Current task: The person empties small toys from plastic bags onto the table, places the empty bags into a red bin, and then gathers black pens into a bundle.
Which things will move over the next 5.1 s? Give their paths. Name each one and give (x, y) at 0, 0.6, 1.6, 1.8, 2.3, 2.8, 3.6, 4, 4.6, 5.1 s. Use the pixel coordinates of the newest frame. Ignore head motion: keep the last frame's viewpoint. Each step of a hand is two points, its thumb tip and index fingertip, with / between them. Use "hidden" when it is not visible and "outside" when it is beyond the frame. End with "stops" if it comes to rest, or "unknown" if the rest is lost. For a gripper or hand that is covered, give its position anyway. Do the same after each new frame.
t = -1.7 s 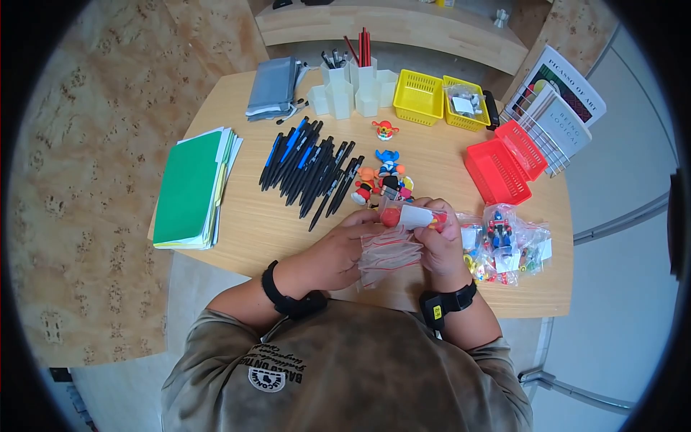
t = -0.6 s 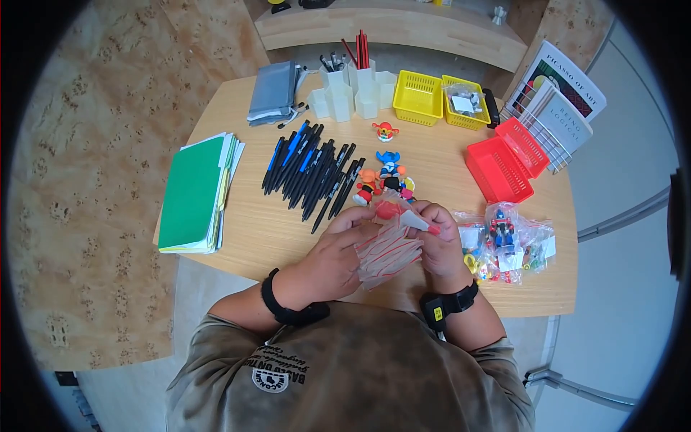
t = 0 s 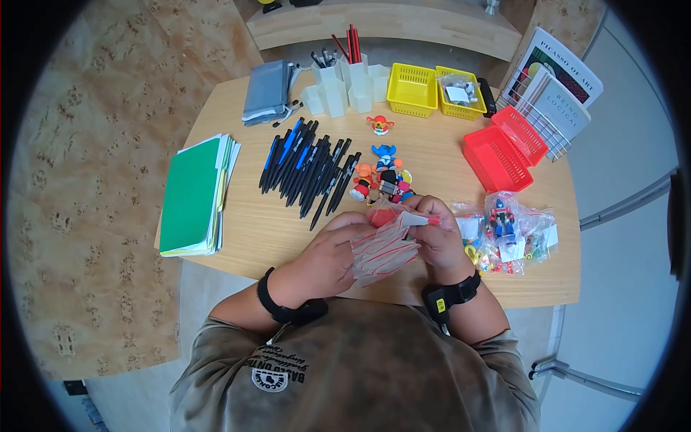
stack of empty clear zip bags: (383, 252) (385, 258) (386, 257) (387, 263) (383, 262) (390, 267) (386, 254) (388, 273) (391, 283) (391, 264)
left hand: (355, 264)/(376, 246) (358, 269)/(380, 249) (363, 268)/(384, 247) (370, 278)/(378, 255) (374, 279)/(388, 249) (366, 277)/(390, 256) (372, 267)/(394, 247) (374, 285)/(392, 265) (380, 290)/(400, 274) (374, 278)/(400, 257)

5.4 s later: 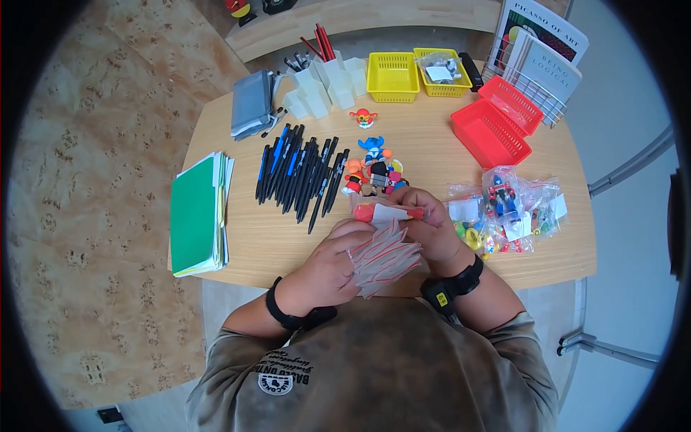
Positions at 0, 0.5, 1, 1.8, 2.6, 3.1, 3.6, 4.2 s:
stack of empty clear zip bags: (383, 258) (383, 258) (388, 266) (381, 253) (381, 253) (389, 269) (373, 244) (352, 225)
labeled clear bag for red figure: (385, 211) (384, 211) (387, 212) (382, 208) (382, 212) (385, 210) (432, 185) hidden
red action figure: (387, 213) (386, 212) (386, 212) (383, 208) (382, 211) (383, 205) (426, 186) (419, 184)
left hand: (371, 272)/(390, 251) (360, 270)/(384, 249) (367, 279)/(386, 260) (372, 269)/(387, 245) (369, 269)/(382, 244) (376, 282)/(390, 257) (373, 248)/(397, 228) (353, 220)/(372, 210)
right hand: (402, 227)/(404, 217) (400, 228)/(400, 214) (398, 216)/(397, 197) (400, 221)/(403, 215) (400, 224)/(406, 218) (402, 208)/(409, 203) (420, 188)/(429, 187) (363, 257)/(373, 258)

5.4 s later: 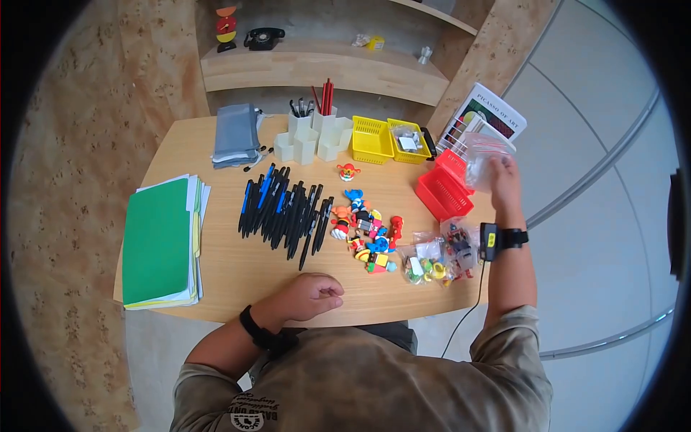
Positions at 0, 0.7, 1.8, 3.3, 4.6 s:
stack of empty clear zip bags: (486, 159) (461, 166) (452, 165) (458, 171) (458, 171)
labeled clear bag for robot: (459, 244) (459, 244) (459, 244) (426, 195) (353, 220)
red and blue robot toy: (459, 242) (459, 242) (459, 242) (425, 199) (353, 224)
left hand: (339, 303)/(339, 294) (335, 299)/(339, 291) (333, 295)/(338, 287) (360, 248)/(362, 244) (338, 225)/(344, 214)
right hand: (492, 156)/(490, 147) (475, 155)/(476, 150) (454, 175)/(450, 172) (423, 214)/(429, 208) (368, 222)/(368, 216)

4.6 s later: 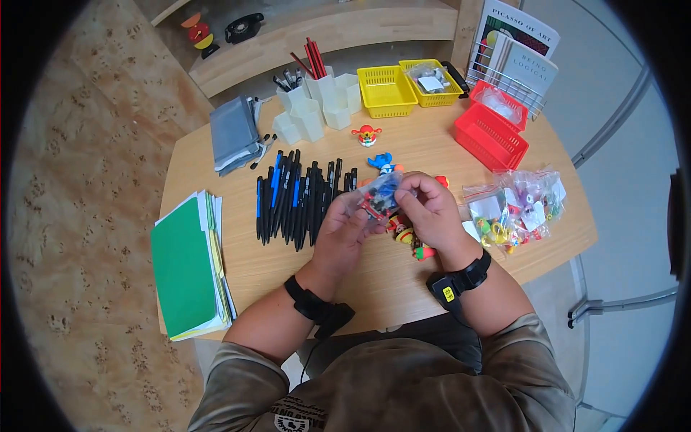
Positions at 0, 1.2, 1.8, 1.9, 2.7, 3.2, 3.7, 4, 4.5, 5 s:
labeled clear bag for robot: (380, 198) (401, 196) (353, 219) (362, 221) (380, 232) (379, 228) stops
red and blue robot toy: (380, 203) (416, 218) (412, 202) (407, 204) hidden hidden hidden hidden hidden hidden
labeled clear bag for yellow-green toy: (485, 214) (485, 214) (485, 214) (485, 214) (458, 177) (440, 156) (436, 167) (434, 164) (430, 168) (449, 164)
yellow and green toy: (491, 230) (491, 230) (491, 230) (491, 230) (462, 196) (441, 173) (437, 180) (434, 175) (434, 172) (427, 169)
left hand: (360, 211)/(366, 193) (400, 267)/(405, 248) (364, 225)/(370, 202) (366, 229)/(375, 209) (380, 242)/(393, 215) (382, 233)/(392, 214) stops
right hand: (398, 196)/(397, 189) (428, 175)/(435, 177) (405, 196)/(422, 187) (406, 200)/(423, 184) (472, 191)/(472, 177) (444, 182)/(455, 158) (443, 192)/(443, 170) (445, 187)/(444, 177) (446, 178)/(447, 176) (470, 168)/(473, 169)

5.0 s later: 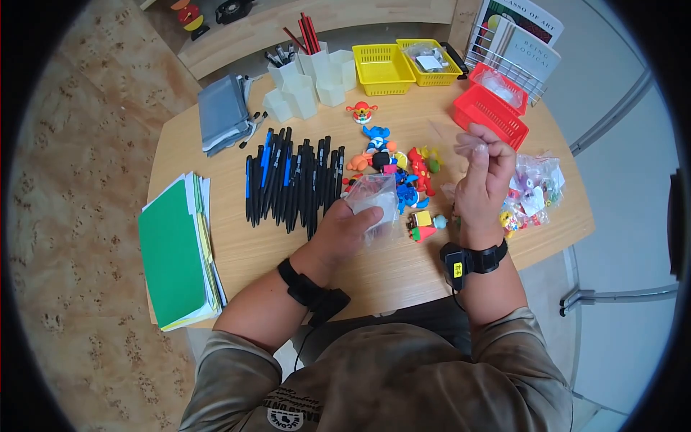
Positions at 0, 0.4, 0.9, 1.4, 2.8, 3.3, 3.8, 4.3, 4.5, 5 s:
labeled clear bag for yellow-green toy: (450, 143) (365, 199) hidden hidden hidden hidden hidden hidden hidden hidden
labeled clear bag for green toy: (460, 214) (460, 214) (460, 214) (460, 214) (422, 157) (421, 154) (419, 151) (419, 161) (429, 160) (360, 207)
small green toy: (460, 220) (460, 220) (460, 220) (460, 220) (430, 170) (427, 167) (429, 166) (430, 165) (408, 167) (416, 173)
left hand: (377, 212)/(385, 190) (356, 185)/(382, 172) (364, 189)/(383, 189) (366, 190)/(387, 184) (370, 194)/(389, 190) (370, 194)/(389, 190) (370, 194)/(388, 193) (372, 197)/(387, 192) (372, 197)/(388, 192) (360, 188)/(382, 173)
right hand: (473, 147)/(477, 149) (380, 242)/(383, 232) (395, 212)/(405, 193) (445, 183)/(450, 172) (434, 183)/(441, 171) (435, 179)/(439, 176) (433, 170)/(436, 163) (449, 149)/(452, 149) (458, 150)/(463, 150) (381, 229)/(382, 222)

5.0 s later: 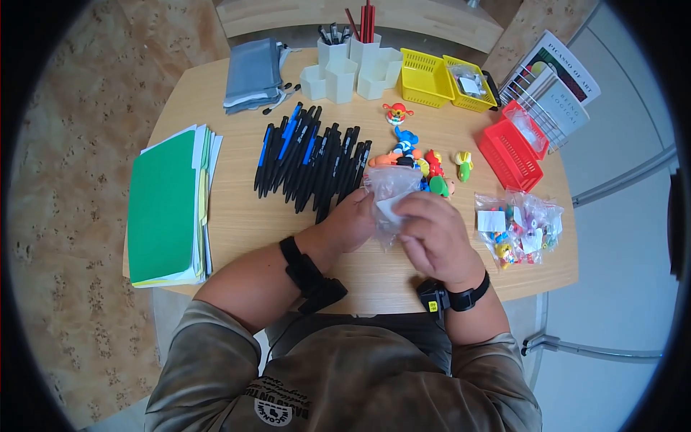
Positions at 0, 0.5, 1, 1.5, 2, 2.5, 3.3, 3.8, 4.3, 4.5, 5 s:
labeled clear bag for blue toy: (490, 219) (490, 219) (478, 204) (468, 191) (459, 181) (461, 174) (458, 166) (489, 163) (430, 176) (399, 197) (401, 208)
small blue and pink toy: (498, 234) (498, 234) hidden hidden hidden (458, 176) (460, 173) (486, 167) (475, 186) (470, 194) (470, 194)
left hand: (389, 187)/(409, 178) (379, 182)/(420, 182) (394, 198)/(407, 194) unknown
right hand: (405, 232)/(411, 225) (405, 231)/(408, 226) (472, 187)/(480, 180) (471, 208)/(471, 191) (483, 179)/(490, 169) (475, 187)/(478, 180) (480, 172)/(481, 175) (502, 174)/(498, 175) (434, 216)/(446, 215) (402, 234)/(411, 229) (412, 238)/(422, 228)

